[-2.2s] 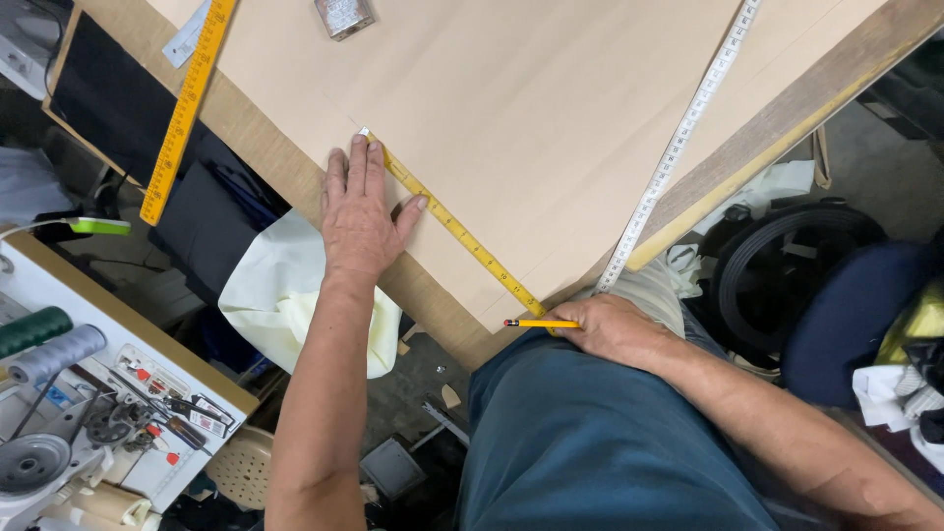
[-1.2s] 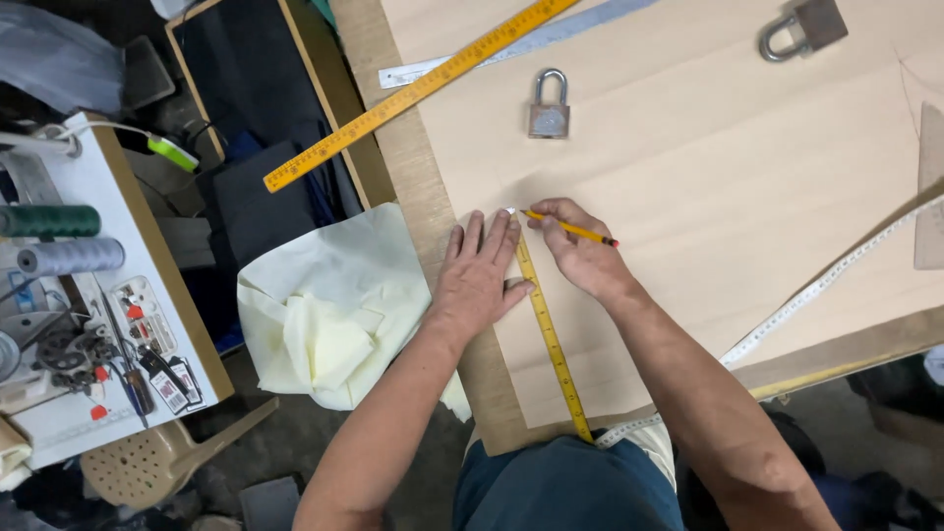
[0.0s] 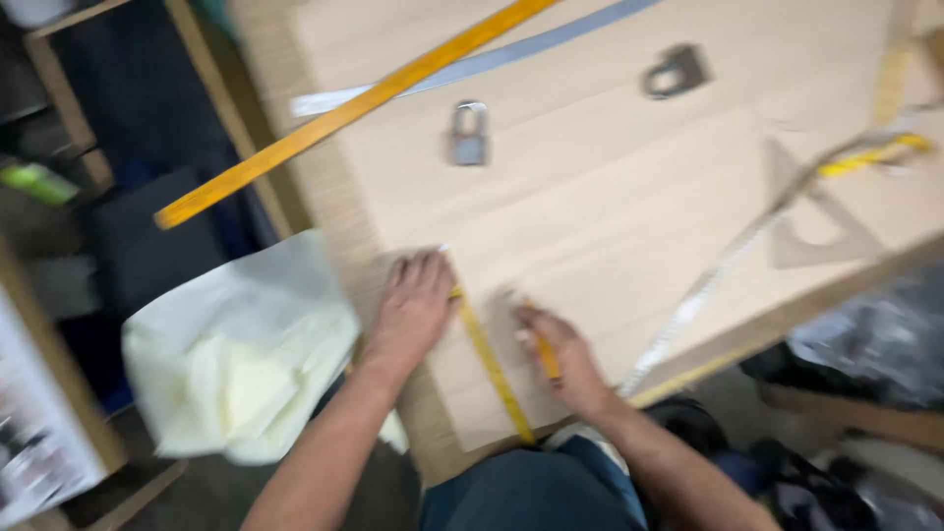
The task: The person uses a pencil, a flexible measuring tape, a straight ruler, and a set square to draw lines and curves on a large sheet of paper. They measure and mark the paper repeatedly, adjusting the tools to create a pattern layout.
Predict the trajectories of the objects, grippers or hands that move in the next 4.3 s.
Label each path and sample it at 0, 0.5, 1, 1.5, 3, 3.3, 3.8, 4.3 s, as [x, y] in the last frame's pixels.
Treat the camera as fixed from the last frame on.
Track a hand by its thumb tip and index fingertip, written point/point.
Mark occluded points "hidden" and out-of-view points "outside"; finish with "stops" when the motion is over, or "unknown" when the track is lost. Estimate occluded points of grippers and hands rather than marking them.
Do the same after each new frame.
yellow pencil: [543, 345] [743, 237] [818, 178] hidden [592, 272] [508, 288] [461, 283] [442, 269]
yellow and white measuring tape: [693, 307] [806, 211] [836, 156] [928, 89] stops
long yellow straight ruler: [386, 91] [386, 91] [386, 91] [386, 91] [386, 91] [521, 249] [476, 281] [481, 271]
silver padlock: [469, 136] [469, 136] [469, 136] [469, 136] [469, 136] [469, 136] [451, 120] [454, 117]
left hand: [461, 300]/[452, 272] [615, 279]/[600, 232] [613, 287]/[595, 249] [523, 188]/[507, 169] [570, 310]/[556, 259] [511, 290]/[514, 284] [459, 298]/[442, 265] [442, 273]/[424, 251]
right hand: [521, 330]/[515, 306] [732, 230]/[741, 203] [829, 169]/[845, 127] [916, 96]/[915, 81] [617, 275]/[607, 249] [599, 234]/[607, 207] [470, 143]/[460, 111] [706, 138]/[758, 115]

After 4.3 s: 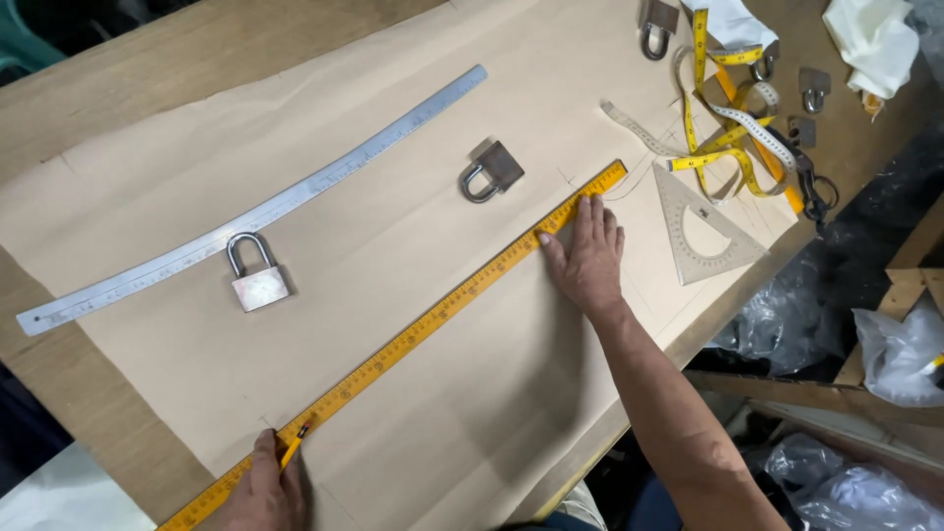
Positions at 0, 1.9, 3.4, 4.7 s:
yellow pencil: [293, 445] [250, 459] [510, 212] [211, 508]
long yellow straight ruler: [376, 366] [417, 329] [351, 358] [409, 309]
left hand: [294, 452]/[266, 430] [224, 492]/[217, 454] [517, 205]/[520, 205] [214, 512]/[182, 483]
right hand: [541, 235]/[585, 198] [536, 229]/[536, 225] [510, 240]/[577, 192] unknown

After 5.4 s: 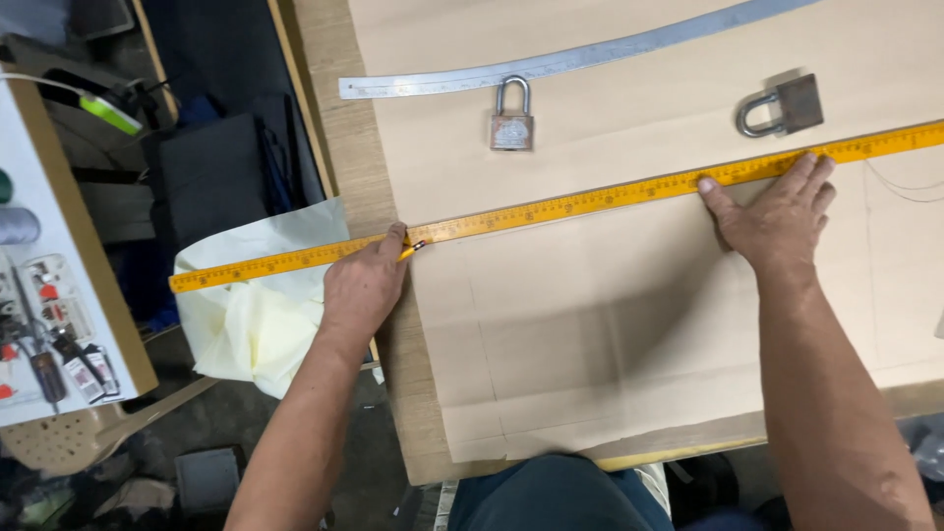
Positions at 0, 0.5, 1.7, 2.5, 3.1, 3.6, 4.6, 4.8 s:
yellow pencil: [409, 252] [408, 257] [410, 258] [413, 257] [538, 188] [619, 175] [407, 246] [411, 164]
long yellow straight ruler: [583, 204] [544, 213] [539, 213] [576, 204] [558, 209] [555, 215] [531, 240] [506, 256]
left hand: [397, 256]/[396, 226] [404, 259]/[397, 229] [399, 257]/[399, 232] [400, 257]/[400, 232] [546, 162]/[559, 170] [641, 163]/[641, 167] [419, 259]/[420, 238] [425, 188]/[418, 176]
right hand: [701, 181]/[818, 157] [698, 178]/[807, 153] [659, 188]/[769, 161] [652, 181]/[767, 162] [652, 184]/[769, 161] [653, 185]/[767, 160] [681, 242]/[733, 206] [675, 259]/[689, 237]

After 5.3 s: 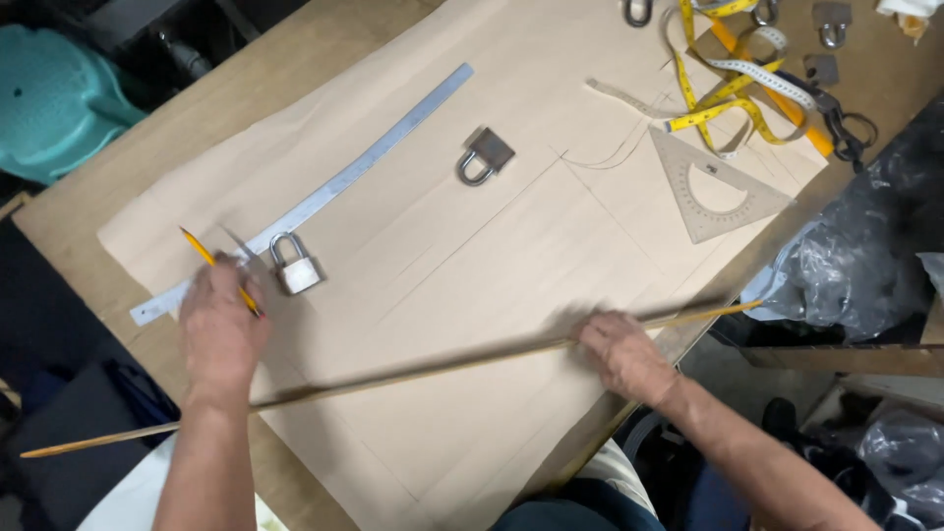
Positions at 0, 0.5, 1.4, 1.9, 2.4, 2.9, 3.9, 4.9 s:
yellow pencil: [220, 271] [322, 368] [336, 376] [357, 352] [341, 352] [343, 334] [339, 333] [533, 155]
long yellow straight ruler: [406, 378] [400, 327] [419, 305] [445, 275] [418, 286] [427, 267] [449, 247] [453, 247]
left hand: [254, 283]/[238, 268] [331, 381]/[333, 355] [350, 407]/[345, 361] [369, 379]/[364, 332] [360, 372]/[351, 332] [364, 349]/[355, 322] [345, 357]/[345, 318] [548, 139]/[549, 149]
right hand: [578, 347]/[580, 346] [533, 260]/[534, 256] [574, 239]/[576, 203] [573, 185]/[579, 146] [577, 176]/[574, 147] [570, 177]/[577, 139] [527, 185]/[584, 139] [539, 188]/[580, 143]

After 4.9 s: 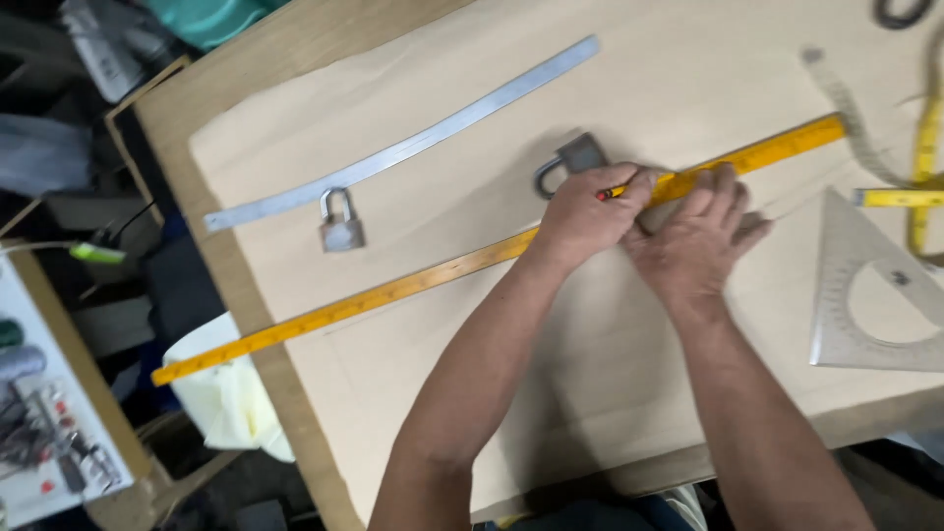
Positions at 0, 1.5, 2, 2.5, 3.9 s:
yellow pencil: [625, 187] [537, 448] [645, 435] [654, 439] [693, 406]
long yellow straight ruler: [501, 251] [633, 113] [728, 198] [716, 173] [689, 185]
left hand: [651, 175]/[651, 185] [553, 465]/[548, 430] [670, 449]/[662, 412] [674, 456]/[663, 416] [693, 398]/[692, 418]
right hand: [627, 218]/[709, 177] [747, 371]/[746, 369] [726, 349]/[720, 321] [672, 307]/[695, 226] [656, 275]/[685, 184]

